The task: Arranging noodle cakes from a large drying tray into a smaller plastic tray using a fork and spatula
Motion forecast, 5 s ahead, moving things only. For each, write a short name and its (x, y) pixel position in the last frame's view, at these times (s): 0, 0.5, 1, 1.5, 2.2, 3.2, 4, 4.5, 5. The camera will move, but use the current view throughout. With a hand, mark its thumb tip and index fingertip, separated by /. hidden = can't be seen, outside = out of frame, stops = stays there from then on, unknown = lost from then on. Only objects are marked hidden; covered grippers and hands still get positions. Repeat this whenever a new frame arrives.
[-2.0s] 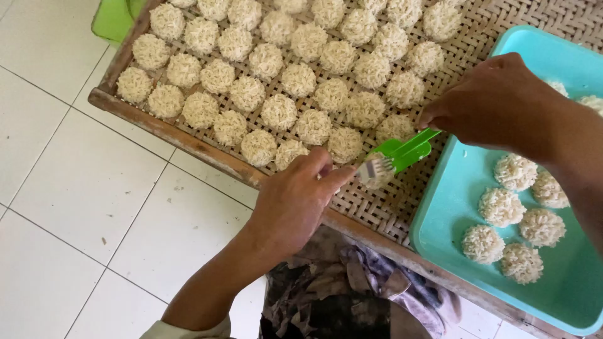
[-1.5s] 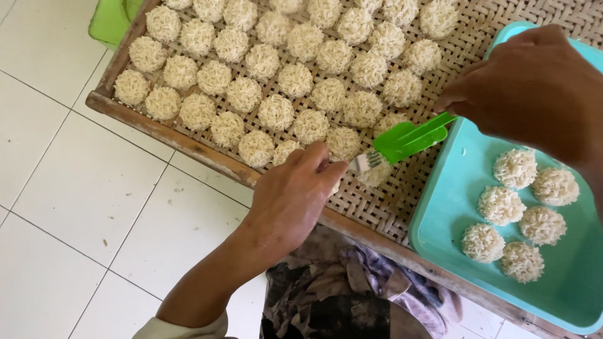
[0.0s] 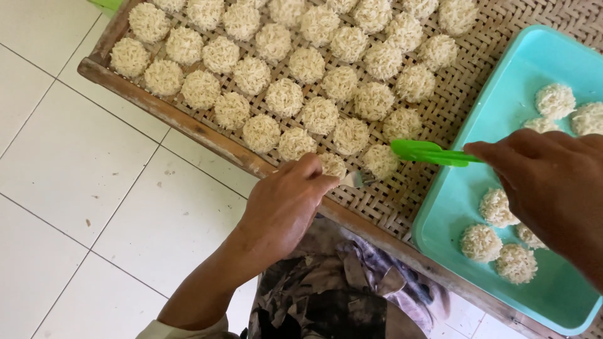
metal fork: (354, 179) (354, 176) (353, 170) (357, 165) (334, 155) (359, 175) (453, 220) (477, 205) (457, 178)
green plastic spatula: (432, 153) (408, 164) (413, 169) (419, 160) (415, 168) (418, 170) (547, 266) (509, 251) (497, 208)
round noodle cake: (481, 242) (481, 242) (481, 242) (481, 242) (481, 242) (481, 242) (481, 242) (447, 223) (470, 225)
left hand: (316, 193)/(336, 176) (316, 191)/(337, 175) (313, 185)/(328, 174) (314, 183)/(337, 167) (290, 178)/(309, 162) (320, 187)/(335, 178) (399, 229)/(424, 215) (423, 216)/(438, 201) (411, 199)/(422, 179)
right hand: (503, 166)/(479, 144) (469, 184)/(451, 157) (502, 190)/(464, 160) (484, 179)/(464, 159) (488, 200)/(463, 161) (505, 191)/(464, 164) outside (594, 285)/(589, 259) (589, 267)/(550, 225)

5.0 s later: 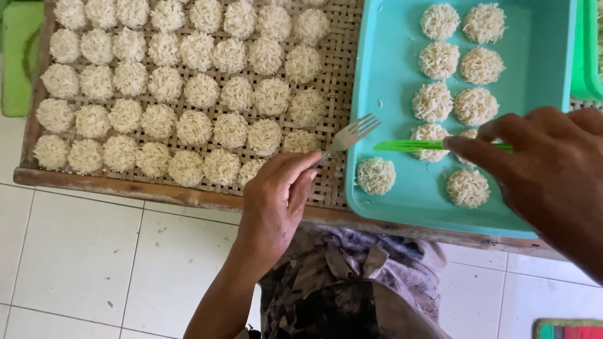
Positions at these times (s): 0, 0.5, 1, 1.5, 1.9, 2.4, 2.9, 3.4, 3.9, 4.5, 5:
metal fork: (346, 137) (345, 139) (341, 143) (347, 147) (344, 148) (330, 153) (323, 154) (257, 156) (293, 197) (292, 193) (264, 209)
green plastic spatula: (413, 145) (401, 177) (424, 162) (441, 170) (407, 176) (450, 181) (409, 188) (434, 170) (335, 171) (345, 163) (337, 168)
round noodle cake: (375, 175) (379, 175) (393, 176) (381, 182) (378, 184) (377, 186) (374, 190) (381, 184) (267, 197) (269, 197) (254, 203)
left hand: (314, 174)/(316, 152) (314, 175)/(316, 152) (312, 179)/(313, 157) (315, 181)/(320, 158) (314, 182)/(317, 161) (296, 186)/(301, 162) (288, 189)/(293, 163) (225, 194)/(225, 172) (255, 220)/(264, 204) (254, 218)/(268, 198) (226, 239)/(240, 217)
right hand: (509, 166)/(459, 142) (485, 194)/(429, 176) (500, 173)/(471, 159) (499, 199)/(483, 178) (479, 205)/(452, 181) (512, 176)/(497, 170) (459, 184)/(436, 173) (474, 151)/(455, 157) (361, 149)/(347, 147) (397, 150)/(373, 134) (405, 175)/(371, 154)

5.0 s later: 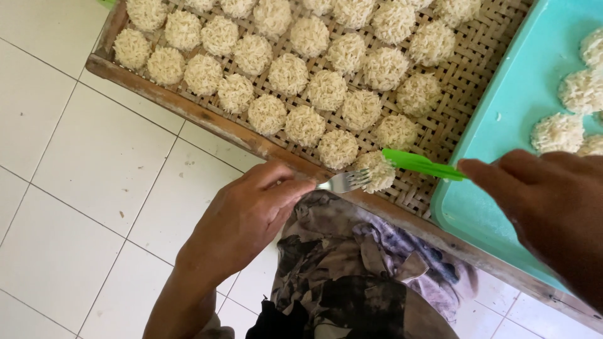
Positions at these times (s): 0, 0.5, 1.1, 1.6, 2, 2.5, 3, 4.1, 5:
metal fork: (342, 182) (355, 178) (349, 193) (360, 180) (359, 182) (360, 184) (351, 179) (320, 165) (373, 132)
green plastic spatula: (422, 164) (422, 166) (415, 161) (418, 161) (417, 161) (409, 163) (424, 160) (403, 193) outside
round noodle cake: (374, 171) (372, 171) (375, 171) (380, 172) (378, 172) (379, 174) (377, 171) (385, 163) (385, 163)
left hand: (294, 200)/(314, 182) (310, 188)/(328, 177) (311, 188)/(329, 182) (314, 183)/(328, 174) (312, 189)/(326, 179) (310, 183)/(326, 177) (299, 176)/(315, 169) (275, 169)/(290, 157) (308, 161)/(324, 138)
right hand: (503, 195)/(471, 161) (494, 199)/(473, 171) (505, 178)/(478, 161) (497, 173)/(470, 155) (496, 173)/(469, 154) (491, 170)/(461, 156) (501, 175)/(474, 157) (483, 226)/(454, 195) outside

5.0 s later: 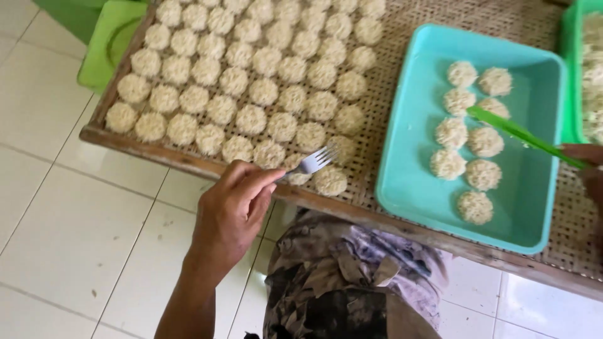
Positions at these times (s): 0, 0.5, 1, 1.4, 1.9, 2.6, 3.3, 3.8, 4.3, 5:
metal fork: (313, 162) (398, 128) (416, 112) (414, 108) (420, 111) (396, 79) (394, 83) (421, 94) (420, 88) (416, 77)
green plastic spatula: (511, 128) (522, 113) (496, 106) (483, 99) (486, 86) (488, 59) (493, 47) (469, 40) (454, 53) (491, 69)
round noodle cake: (462, 73) (462, 73) (462, 73) (462, 73) (449, 69) (441, 64) (442, 59) (444, 61) (443, 66) (438, 64)
left hand: (269, 190)/(278, 170) (363, 160)/(371, 139) (384, 139)/(388, 129) (382, 135)/(384, 125) (384, 131)/(389, 124) (369, 118)/(369, 97) (368, 119)/(367, 103) (391, 118)/(400, 100) (386, 108)/(402, 88) (384, 84)/(401, 80)
right hand: (581, 160)/(566, 149) (583, 144)/(568, 124) (551, 126)/(529, 110) (538, 134)/(512, 109) (544, 108)/(521, 96) (537, 79)/(525, 68) (550, 74)/(532, 55) (531, 58)/(502, 39) (497, 66)/(477, 56) (554, 73)/(526, 66)

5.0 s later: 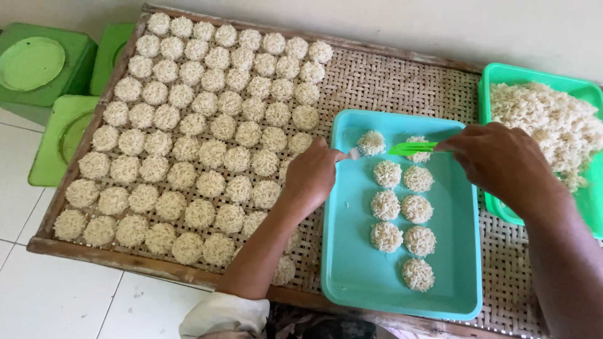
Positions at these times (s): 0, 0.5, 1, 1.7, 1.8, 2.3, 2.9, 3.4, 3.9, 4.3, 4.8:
metal fork: (354, 153) (342, 139) (338, 142) (342, 153) (343, 153) (344, 154) (342, 147) (340, 152) (342, 113) (341, 120) (340, 135)
green plastic spatula: (413, 148) (415, 138) (373, 129) (404, 134) (410, 137) (381, 145) (377, 147) (397, 147) (387, 129) (363, 140) (399, 124)
round noodle cake: (371, 143) (366, 139) (363, 138) (365, 143) (364, 144) (361, 145) (358, 141) (365, 146) stops
left hand: (327, 161)/(343, 155) (315, 158)/(324, 147) (315, 162)/(324, 149) (315, 173)/(325, 162) (316, 175)/(326, 159) (319, 172)/(330, 162) (316, 169)/(322, 159) (318, 172)/(323, 161) (319, 146)/(324, 131) (316, 149)/(322, 133) (314, 158)/(322, 144)
right hand: (460, 153)/(439, 146) (459, 149)/(444, 137) (414, 148)/(397, 133) (443, 146)/(428, 137) (447, 152)/(433, 141) (430, 175)/(403, 155) (418, 165)/(404, 152) (428, 168)/(421, 152) (428, 144)/(413, 132) (392, 132)/(390, 139) (455, 133)/(426, 118)

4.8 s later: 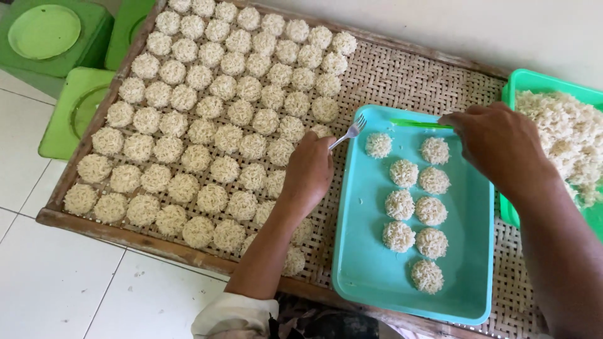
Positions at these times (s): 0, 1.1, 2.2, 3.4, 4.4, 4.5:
green plastic spatula: (415, 123) (384, 127) (410, 143) (386, 149) (394, 159) (393, 165)
round noodle cake: (379, 145) (377, 146) (379, 148) (365, 156) stops
right hand: (472, 135)/(443, 118) (422, 117)/(405, 117) (452, 158)/(439, 145) (430, 163)/(412, 148) (451, 172)/(428, 166) (447, 175)/(423, 172)

